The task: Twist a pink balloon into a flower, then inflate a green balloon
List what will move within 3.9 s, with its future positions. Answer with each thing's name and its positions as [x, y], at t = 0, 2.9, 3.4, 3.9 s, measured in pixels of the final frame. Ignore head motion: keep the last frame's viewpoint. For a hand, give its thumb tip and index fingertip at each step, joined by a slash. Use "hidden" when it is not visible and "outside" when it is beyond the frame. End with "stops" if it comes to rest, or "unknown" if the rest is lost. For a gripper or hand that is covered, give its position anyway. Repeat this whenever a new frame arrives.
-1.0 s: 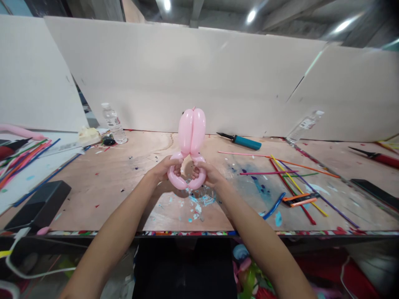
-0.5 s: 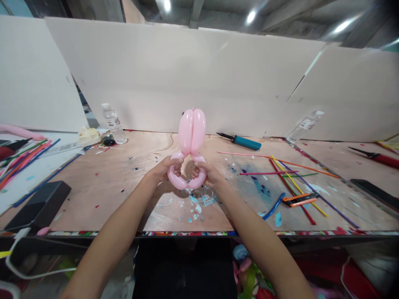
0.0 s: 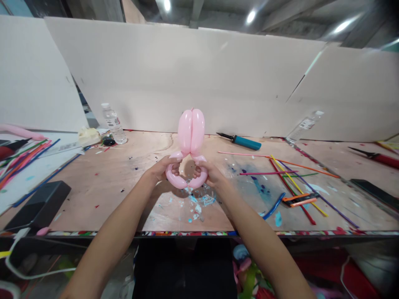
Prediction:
pink twisted balloon flower: [190, 146] [198, 174] [188, 151] [188, 153]
right hand: [195, 164]/[197, 168] [210, 169]/[209, 157] [199, 166]/[205, 153] [197, 164]/[203, 156]

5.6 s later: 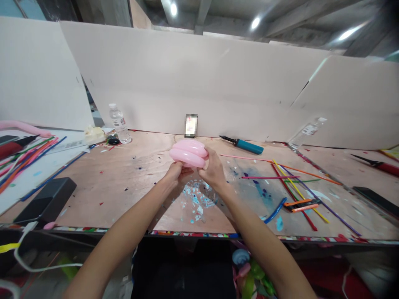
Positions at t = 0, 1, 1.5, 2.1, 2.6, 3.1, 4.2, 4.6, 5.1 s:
pink twisted balloon flower: [189, 154] [188, 155] [189, 156] [191, 157] [193, 158] [197, 154] [194, 172] [195, 173] [189, 158]
right hand: [201, 165]/[203, 147] [203, 164]/[203, 146] [205, 164]/[203, 149] [206, 161]/[203, 149] [208, 160]/[204, 149] [210, 158]/[211, 146] [200, 171]/[200, 151] [201, 165]/[201, 150] [194, 166]/[194, 162]

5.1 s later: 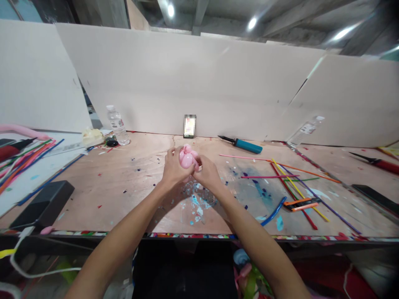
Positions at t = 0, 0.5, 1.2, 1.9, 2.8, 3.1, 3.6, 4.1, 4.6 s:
pink twisted balloon flower: [188, 159] [188, 163] [190, 162] [193, 159] [185, 155] [192, 160] [195, 154] [204, 152] [199, 153]
left hand: [192, 165]/[184, 147] [184, 160]/[183, 148] [192, 165]/[186, 145] [190, 161]/[186, 144] [170, 146]/[183, 148] [185, 163]/[191, 158] [194, 165]/[188, 149] [192, 164]/[192, 155] [192, 164]/[190, 164]
right hand: [193, 166]/[193, 163] [196, 168]/[196, 163] [196, 166]/[197, 161] [203, 156]/[202, 150] [193, 167]/[199, 149] [198, 163]/[203, 148] [207, 157]/[206, 149] [207, 158]/[209, 147] [203, 158]/[209, 146]

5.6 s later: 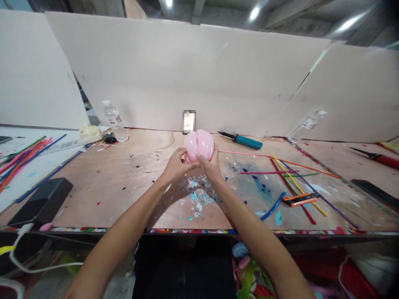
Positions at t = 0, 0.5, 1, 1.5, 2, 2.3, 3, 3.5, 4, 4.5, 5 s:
pink twisted balloon flower: [199, 146] [199, 144] [192, 138] [202, 145] [197, 148] [193, 154] [191, 157] [190, 156] [187, 154] [188, 151] [192, 156]
left hand: [199, 162]/[195, 154] [200, 162]/[194, 154] [195, 158]/[191, 152] [192, 156]/[192, 153] [195, 157]/[192, 152] [193, 163]/[194, 157] [192, 165]/[192, 163] [192, 166]/[192, 164] [195, 163]/[189, 158] [192, 161]/[191, 159] [191, 155]/[189, 152]
right hand: [198, 155]/[210, 141] [196, 158]/[213, 137] [199, 156]/[214, 139] [202, 155]/[215, 140] [195, 159]/[211, 138] [203, 157]/[204, 145] [204, 159]/[200, 148] [204, 157]/[198, 148] [198, 157]/[197, 148] [201, 156]/[200, 144] [200, 153]/[201, 140]

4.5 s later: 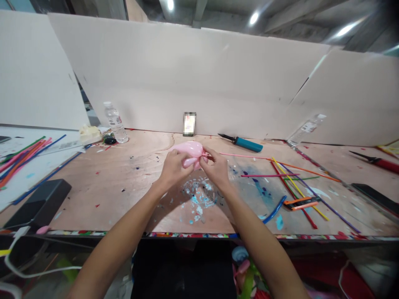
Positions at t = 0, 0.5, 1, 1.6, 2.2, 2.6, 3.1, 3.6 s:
pink twisted balloon flower: [189, 154] [193, 158] [190, 160] [188, 157] [193, 155] [193, 156] [193, 156] [196, 160]
left hand: [193, 163]/[192, 161] [192, 158]/[190, 155] [173, 146]/[176, 137] [169, 140]/[180, 148] [188, 157]/[184, 149] [188, 166]/[186, 154] [188, 168]/[186, 158] [196, 172]/[189, 146]
right hand: [202, 158]/[201, 147] [201, 156]/[202, 143] [194, 162]/[197, 148] [188, 171]/[204, 144] [199, 161]/[207, 148] [199, 165]/[207, 148] [199, 165]/[206, 152] [196, 169]/[204, 147]

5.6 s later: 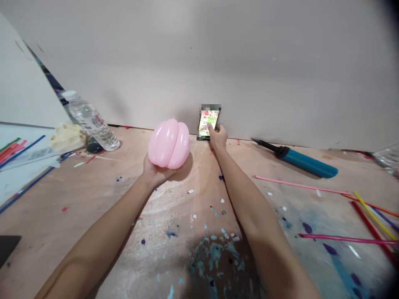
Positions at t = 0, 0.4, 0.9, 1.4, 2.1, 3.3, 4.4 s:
pink twisted balloon flower: [169, 145] [181, 150] [177, 202] [183, 200] [194, 198] [147, 174] [77, 206]
blue uninflated balloon: hidden hidden hidden outside outside outside [251, 243]
left hand: [159, 146]/[171, 143] [165, 152]/[171, 147] [172, 208]/[163, 173] unknown
right hand: [210, 123]/[213, 130] [226, 168]/[229, 159] outside outside [220, 220]/[227, 179] [274, 204]/[277, 209] [270, 215]/[269, 216]

